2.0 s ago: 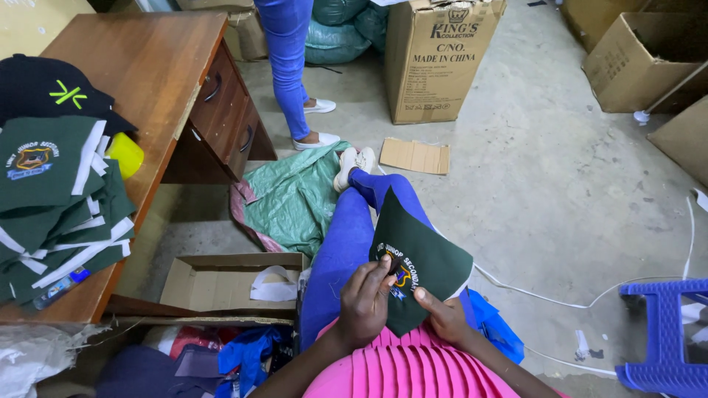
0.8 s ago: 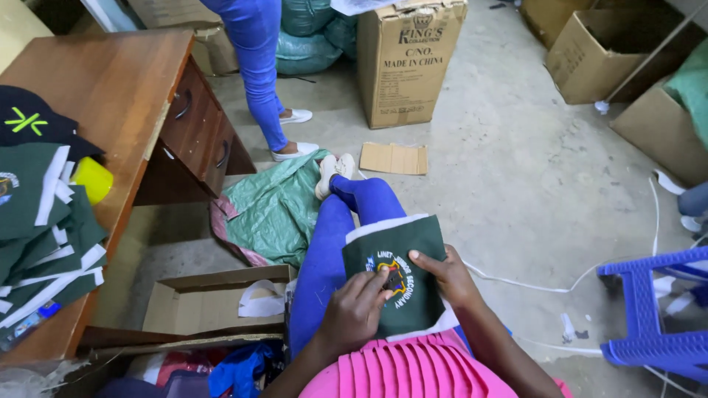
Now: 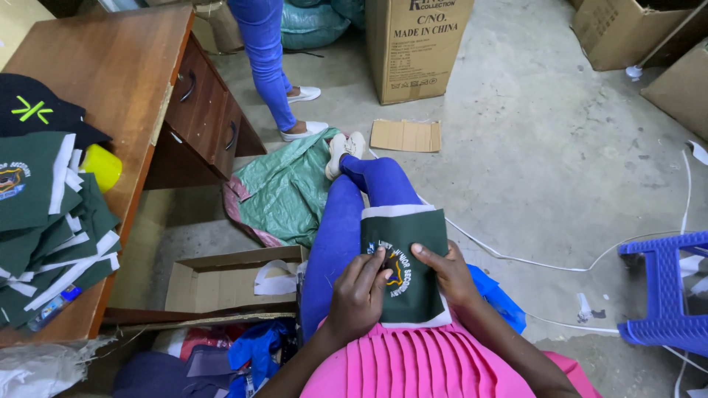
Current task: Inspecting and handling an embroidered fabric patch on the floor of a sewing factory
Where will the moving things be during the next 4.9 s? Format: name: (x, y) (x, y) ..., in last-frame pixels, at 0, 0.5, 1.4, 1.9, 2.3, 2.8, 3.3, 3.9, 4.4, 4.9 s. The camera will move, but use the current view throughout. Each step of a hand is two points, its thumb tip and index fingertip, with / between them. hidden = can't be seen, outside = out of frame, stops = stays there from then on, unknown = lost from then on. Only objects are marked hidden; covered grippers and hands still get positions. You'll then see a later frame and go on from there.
green embroidered fabric patch: (404, 266) (403, 266) (407, 266) (406, 266) (401, 270) (421, 238) (414, 249) stops
left hand: (386, 273)/(383, 250) (381, 270)/(378, 249) (381, 267)/(379, 247) (379, 266)/(380, 247) (375, 259)/(369, 237) (391, 280)/(392, 257) (380, 269)/(379, 245) (372, 269)/(379, 245) stops
right hand: (418, 250)/(412, 250) (419, 250)/(411, 244) (421, 250)/(416, 244) (421, 252)/(413, 244) (398, 296)/(387, 278) (433, 259)/(421, 240) (429, 271)/(414, 251) (440, 268)/(418, 247) stops

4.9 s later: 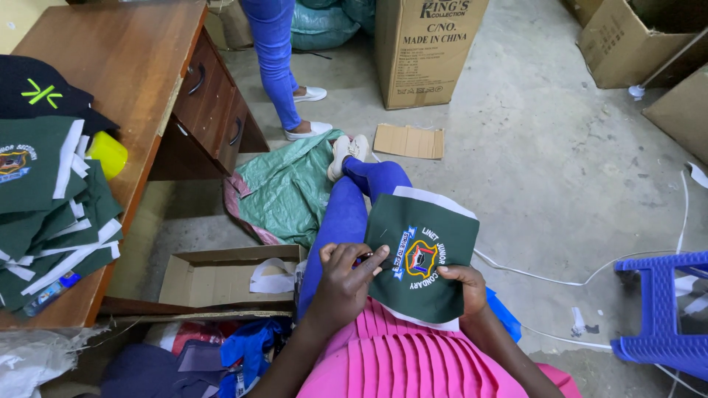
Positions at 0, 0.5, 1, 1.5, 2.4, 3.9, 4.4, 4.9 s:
green embroidered fabric patch: (421, 256) (418, 258) (418, 258) (419, 261) (417, 263) (420, 254) (389, 256) (435, 240)
small black thread snips: (364, 259) (362, 258) (362, 260) (358, 264) (362, 259) (379, 261) (373, 277) hidden
left hand: (373, 272)/(387, 249) (378, 261)/(386, 251) (382, 263)/(388, 248) (379, 270)/(382, 247) (374, 272)/(384, 251) (379, 270)/(379, 242) (365, 265)/(374, 259) (385, 247)/(390, 238)
right hand: (443, 273)/(423, 254) (438, 269)/(433, 261) (434, 272)/(430, 260) (435, 284)/(417, 260) (439, 277)/(421, 258) (430, 273)/(421, 254) (402, 285)/(395, 256) (455, 245)/(446, 234)

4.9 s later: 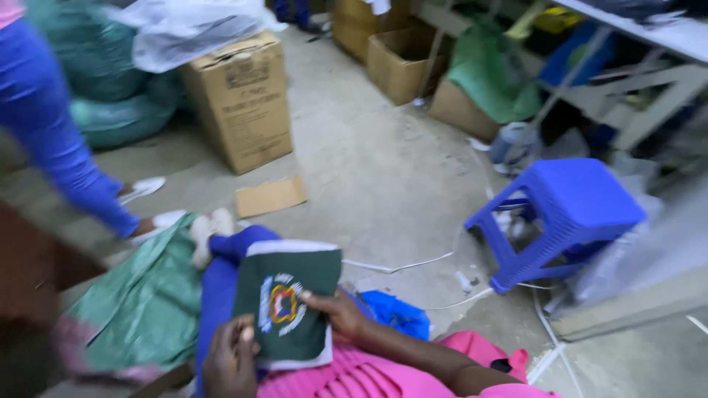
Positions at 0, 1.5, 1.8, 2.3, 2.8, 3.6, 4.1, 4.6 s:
green embroidered fabric patch: (288, 303) (273, 306) (269, 306) (277, 305) (279, 311) (270, 314) (275, 321) (275, 330)
left hand: (246, 336)/(249, 323) (247, 347)/(234, 326) (251, 349)/(230, 324) (234, 330)/(243, 316) (174, 334)/(143, 311) (267, 347)/(258, 317) (270, 351)/(264, 323) (255, 356)/(239, 323)
right hand: (305, 299)/(296, 292) (301, 309)/(275, 311) (294, 316)/(278, 300) (302, 302)/(286, 301) (306, 297)/(290, 296) (291, 307)/(288, 292) (287, 311)/(285, 306) (301, 301)/(293, 297)

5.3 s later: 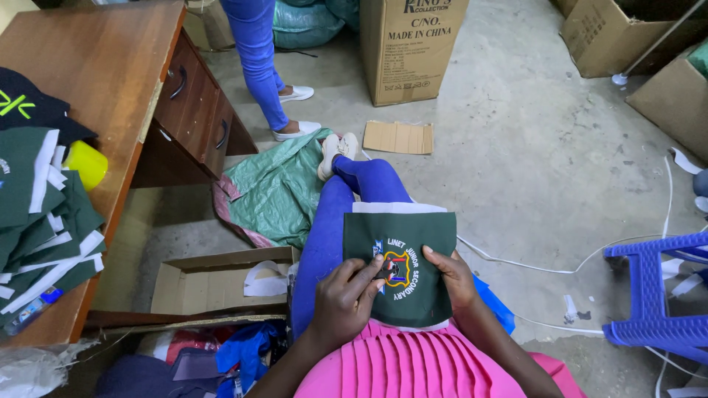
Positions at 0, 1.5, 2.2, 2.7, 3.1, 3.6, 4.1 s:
green embroidered fabric patch: (399, 266) (400, 265) (398, 264) (397, 264) (387, 257) (392, 256) (389, 249)
left hand: (379, 282)/(380, 259) (387, 295)/(393, 271) (383, 285)/(391, 263) (397, 326)/(394, 326) (381, 269)/(393, 254) (394, 321)/(414, 320) (402, 288)/(422, 263)

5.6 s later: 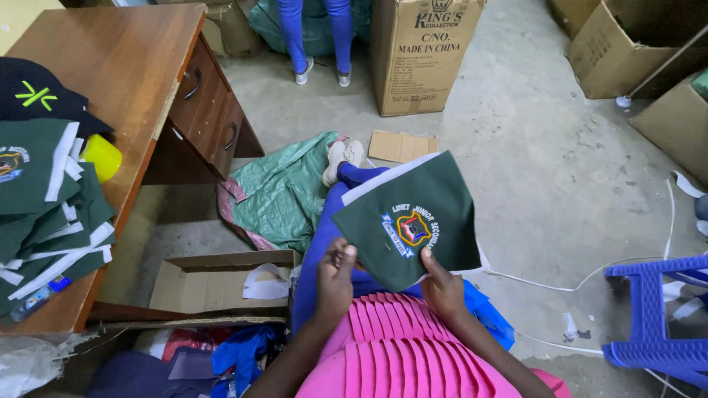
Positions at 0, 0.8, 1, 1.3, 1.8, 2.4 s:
green embroidered fabric patch: (413, 221) (385, 247) (395, 229) (383, 245) (381, 247) (367, 245)
small black thread snips: (337, 260) (338, 277) (339, 282) (339, 291) (336, 285) (295, 246)
left hand: (351, 250)/(355, 252) (387, 292)/(414, 252) (407, 312)/(427, 294) (357, 306)/(389, 294) (361, 286)/(381, 270) (313, 249)/(315, 244)
right hand: (424, 248)/(428, 228) (421, 253)/(390, 255) (434, 247)/(400, 246) (422, 258)/(392, 251) (419, 259)/(389, 252) (400, 254)/(387, 249)

